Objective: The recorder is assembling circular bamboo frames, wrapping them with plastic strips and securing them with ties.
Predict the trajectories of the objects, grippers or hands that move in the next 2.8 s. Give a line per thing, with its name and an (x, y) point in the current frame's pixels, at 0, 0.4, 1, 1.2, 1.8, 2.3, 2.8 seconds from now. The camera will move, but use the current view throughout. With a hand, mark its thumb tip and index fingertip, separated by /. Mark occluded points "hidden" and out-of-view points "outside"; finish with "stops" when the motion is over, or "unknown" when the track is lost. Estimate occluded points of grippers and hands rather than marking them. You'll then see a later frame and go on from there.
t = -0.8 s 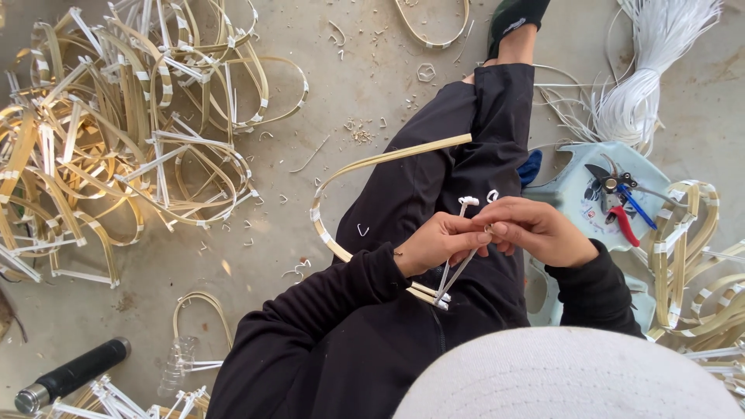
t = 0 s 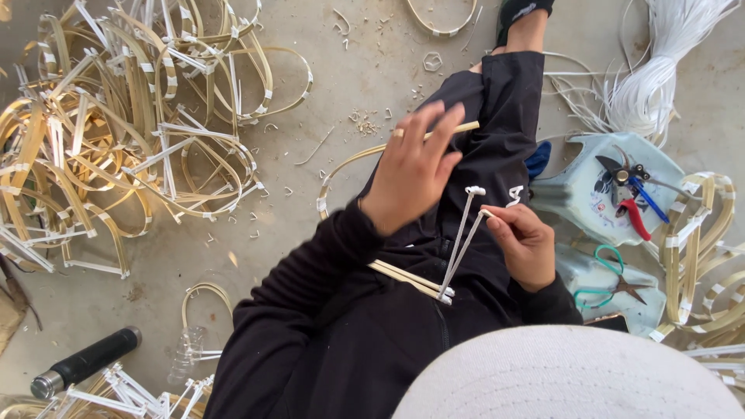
curved bamboo frame with white plastic struts: (402, 213) (407, 231) (409, 230) (408, 230) (411, 227) (412, 225) (414, 231)
left hand: (458, 160)/(460, 125) (479, 192)/(498, 178) (471, 209)/(484, 201) (474, 207)/(484, 202) (477, 207)/(483, 201) (478, 210)/(481, 203) (484, 222)/(490, 216)
right hand: (488, 221)/(485, 208) (481, 214)/(478, 203) (487, 214)/(485, 204) (486, 215)/(483, 206) (488, 224)/(484, 211) (491, 224)/(491, 210) (504, 200)/(500, 214)

